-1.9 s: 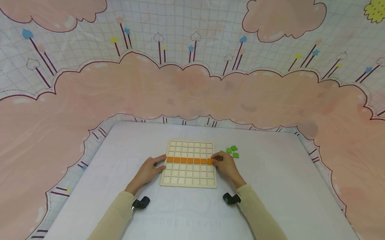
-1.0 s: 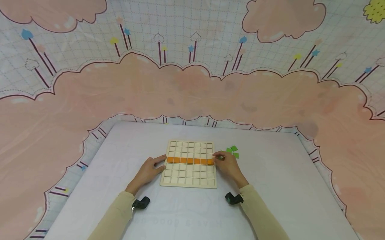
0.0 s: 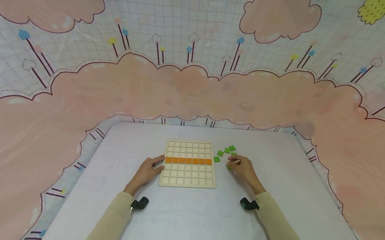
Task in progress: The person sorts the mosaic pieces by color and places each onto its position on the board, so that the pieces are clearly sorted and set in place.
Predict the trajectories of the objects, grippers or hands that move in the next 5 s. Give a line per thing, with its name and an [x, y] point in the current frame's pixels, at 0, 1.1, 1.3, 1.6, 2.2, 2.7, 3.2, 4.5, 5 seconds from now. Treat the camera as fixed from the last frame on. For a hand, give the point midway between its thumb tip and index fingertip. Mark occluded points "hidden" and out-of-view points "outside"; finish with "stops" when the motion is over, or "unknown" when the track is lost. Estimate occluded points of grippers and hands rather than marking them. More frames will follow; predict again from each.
green square mosaic tile: [229, 167] [229, 166] [229, 166] [226, 166] [214, 161] [201, 162] [191, 163] [171, 165] [169, 166]
right hand: [224, 162] [226, 166] [226, 166] [224, 165] [211, 161] [199, 161] [189, 162] [169, 164] [166, 165]

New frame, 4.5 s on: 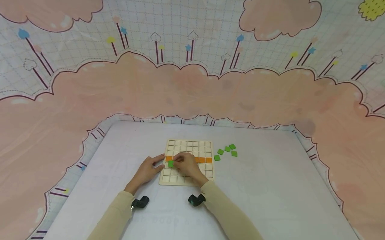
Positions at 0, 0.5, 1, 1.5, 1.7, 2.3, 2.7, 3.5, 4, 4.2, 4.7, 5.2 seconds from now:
right hand: [169, 163] [166, 163] [165, 163] [165, 163] [165, 162] [168, 157] [176, 155] [197, 151] [206, 150] [210, 150] [214, 154] [215, 156]

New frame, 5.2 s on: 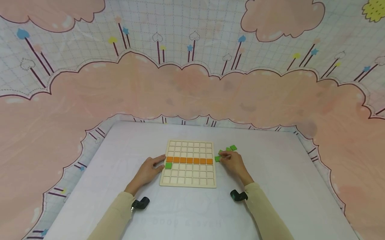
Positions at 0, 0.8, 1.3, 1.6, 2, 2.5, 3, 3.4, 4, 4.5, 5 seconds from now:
green square mosaic tile: [218, 159] [219, 159] [218, 159] [216, 158] [209, 159] [201, 160] [193, 161] [185, 162] [177, 165] stops
right hand: [216, 157] [217, 159] [216, 157] [213, 157] [207, 157] [199, 159] [190, 160] [183, 161] [175, 163] stops

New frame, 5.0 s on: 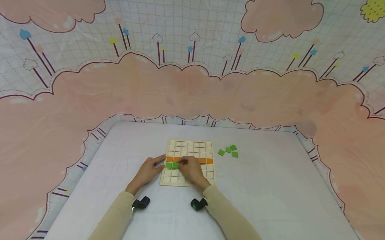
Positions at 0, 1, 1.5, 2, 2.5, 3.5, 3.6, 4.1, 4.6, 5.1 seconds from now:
right hand: [174, 164] [181, 156] [193, 154] [207, 152] [220, 151] [234, 153] stops

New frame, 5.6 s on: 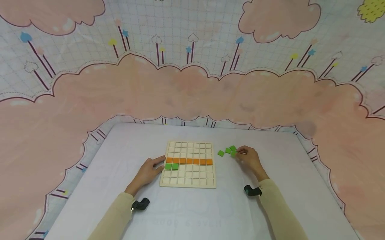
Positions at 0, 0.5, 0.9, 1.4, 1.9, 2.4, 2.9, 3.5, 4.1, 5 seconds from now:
green square mosaic tile: [233, 153] [229, 152] [221, 154] [211, 154] [201, 157] [194, 159] [187, 162] [184, 165] stops
right hand: [233, 153] [228, 152] [220, 154] [209, 155] [200, 156] [192, 159] [186, 161] [181, 164] stops

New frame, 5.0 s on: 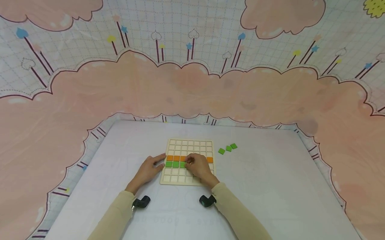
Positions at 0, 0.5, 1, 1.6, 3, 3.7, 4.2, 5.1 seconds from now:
right hand: [181, 163] [183, 162] [193, 156] [209, 151] [232, 145] [231, 146] [231, 146] [231, 149]

